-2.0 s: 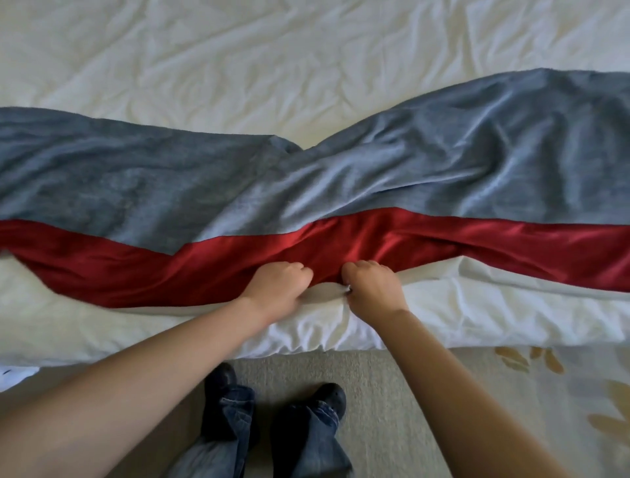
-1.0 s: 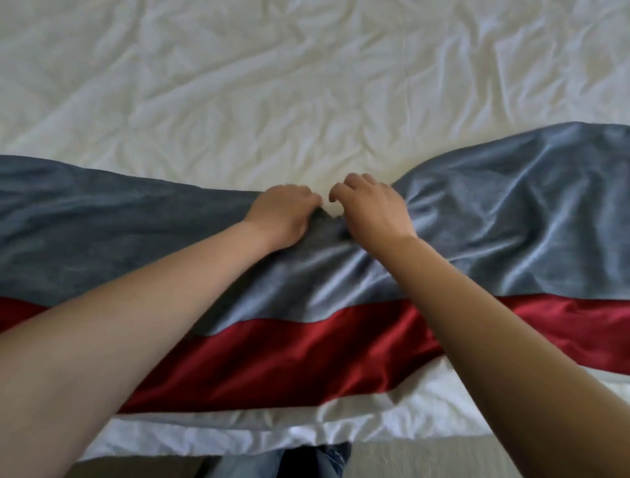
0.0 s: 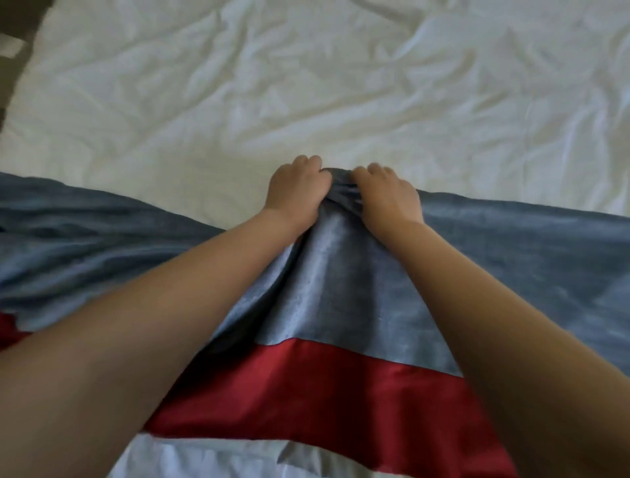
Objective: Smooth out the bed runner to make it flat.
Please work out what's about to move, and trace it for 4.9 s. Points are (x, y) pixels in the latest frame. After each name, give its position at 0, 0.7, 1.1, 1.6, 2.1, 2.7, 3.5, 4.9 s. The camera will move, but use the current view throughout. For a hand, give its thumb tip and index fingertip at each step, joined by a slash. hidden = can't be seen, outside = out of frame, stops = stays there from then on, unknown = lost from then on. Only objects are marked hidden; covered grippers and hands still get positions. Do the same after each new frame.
gray bed runner with red stripe: (345, 306) (468, 329) (483, 323) (485, 305) (470, 303) (352, 291) (269, 275) (179, 265)
left hand: (309, 186)/(314, 182) (450, 193)/(458, 189) (475, 205)/(457, 206) (466, 169)/(458, 174) (403, 148)/(401, 153) (247, 162)/(249, 155) (147, 178)/(149, 173) (105, 199)/(105, 201)
right hand: (367, 195)/(360, 179) (535, 217)/(532, 209) (532, 229)/(534, 226) (536, 182)/(525, 188) (537, 188)/(526, 185) (322, 159)/(307, 156) (241, 144)/(245, 149) (135, 189)/(135, 187)

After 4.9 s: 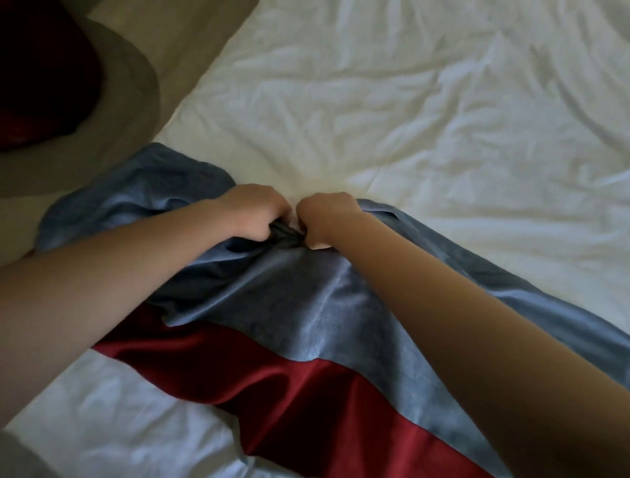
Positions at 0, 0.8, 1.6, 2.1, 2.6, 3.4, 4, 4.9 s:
gray bed runner with red stripe: (335, 330) (299, 266) (319, 317) (362, 348) (361, 373) (205, 370) (161, 319) (111, 327)
left hand: (272, 225)/(276, 231) (195, 142)/(205, 141) (235, 196)/(237, 168) (204, 360)/(212, 333) (160, 367)/(175, 368) (9, 357)/(23, 354) (32, 313)/(23, 317) outside/(12, 244)
right hand: (311, 232)/(308, 228) (314, 164)/(320, 168) (276, 214)/(284, 173) (234, 370)/(237, 342) (262, 387)/(258, 378) (100, 404)/(116, 375) (80, 309)/(83, 296) (62, 233)/(83, 238)

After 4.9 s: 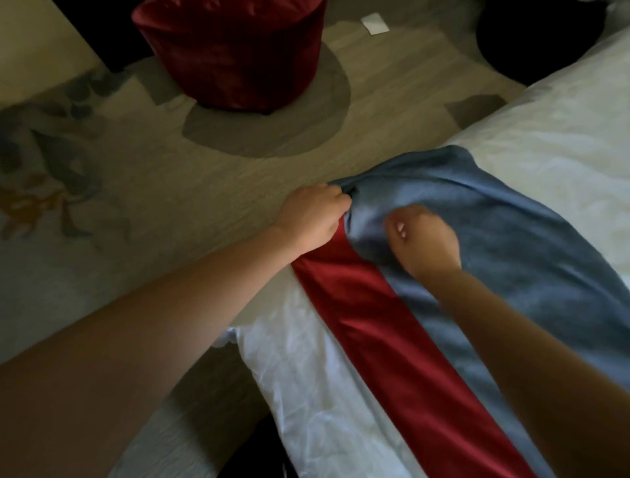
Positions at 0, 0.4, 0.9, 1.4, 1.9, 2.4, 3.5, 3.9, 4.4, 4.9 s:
gray bed runner with red stripe: (443, 320) (464, 297) (495, 288) (495, 311) (502, 299) (491, 290) (476, 306) (511, 372) (511, 372) (521, 383)
left hand: (337, 209)/(342, 207) (391, 193)/(387, 168) (439, 155)/(437, 155) (396, 180)/(396, 157) (336, 227)/(345, 212) (326, 224)/(332, 209) (357, 221)/(366, 207) (442, 290)/(459, 265) outside outside
right hand: (394, 218)/(396, 227) (462, 170)/(461, 142) (531, 143)/(525, 134) (522, 170)/(515, 175) (535, 159)/(533, 162) (537, 160)/(531, 164) (432, 209)/(422, 196) (460, 314)/(470, 277) outside outside

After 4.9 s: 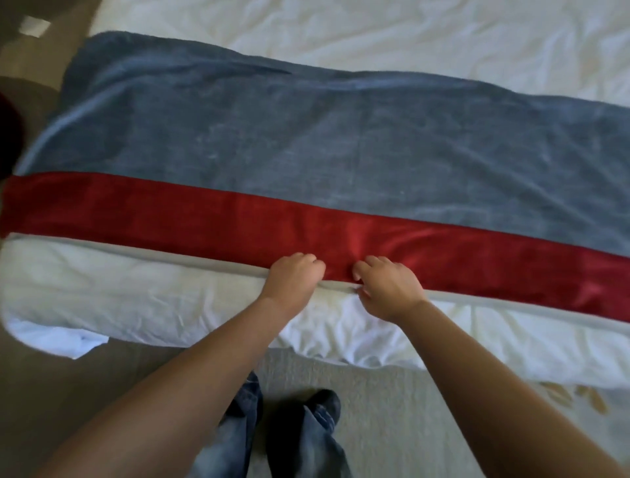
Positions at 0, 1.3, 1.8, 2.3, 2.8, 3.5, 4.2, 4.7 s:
gray bed runner with red stripe: (345, 182) (372, 189) (410, 197) (461, 208) (490, 227) (544, 239) outside outside
left hand: (311, 274)/(318, 274) (389, 312)/(392, 309) (450, 330)/(456, 327) (587, 325)/(589, 327) (629, 351)/(625, 350) outside outside outside
right hand: (361, 287)/(358, 277) (444, 313)/(436, 306) (524, 350)/(523, 349) outside outside outside outside outside

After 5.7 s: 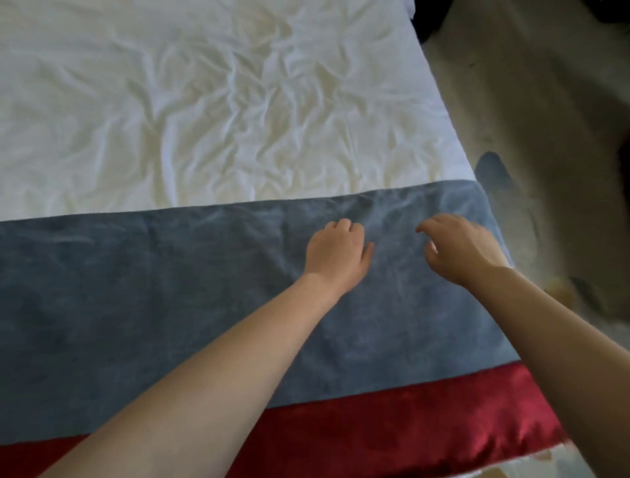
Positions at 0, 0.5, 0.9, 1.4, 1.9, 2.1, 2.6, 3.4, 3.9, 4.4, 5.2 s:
gray bed runner with red stripe: (217, 315) (311, 311) (321, 291) (318, 275) (306, 280) (295, 280) (199, 298) (112, 310) (100, 305) (55, 314) outside
left hand: (368, 239)/(354, 234) (321, 202)/(332, 197) (324, 184)/(329, 189) (315, 169)/(317, 179) (299, 176)/(301, 184) (254, 188)/(255, 189) (150, 195)/(158, 200) (32, 201)/(35, 204) outside outside outside
right hand: (431, 240)/(420, 228) (407, 197)/(389, 187) (405, 181)/(403, 186) (452, 179)/(447, 177) (449, 169)/(446, 167) (390, 171)/(388, 173) (269, 178)/(265, 181) (149, 185)/(154, 188) (130, 177)/(130, 180) (69, 187)/(79, 186) outside/(13, 319)

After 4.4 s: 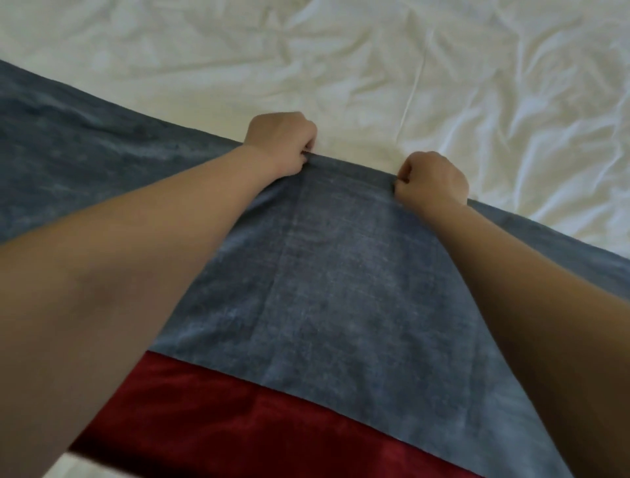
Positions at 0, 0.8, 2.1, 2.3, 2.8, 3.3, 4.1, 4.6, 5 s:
gray bed runner with red stripe: (330, 310) (312, 387) (338, 425) (360, 434) (421, 469) (396, 448) (156, 296) (193, 285) (193, 285)
left hand: (305, 151)/(306, 144) (299, 380)/(288, 331) outside outside outside outside (39, 448)/(43, 422) (36, 385)/(37, 368) (138, 158)/(141, 146)
right hand: (400, 180)/(405, 180) (342, 373)/(365, 344) outside outside outside outside (43, 464)/(73, 444) (53, 385)/(82, 375) (159, 166)/(178, 156)

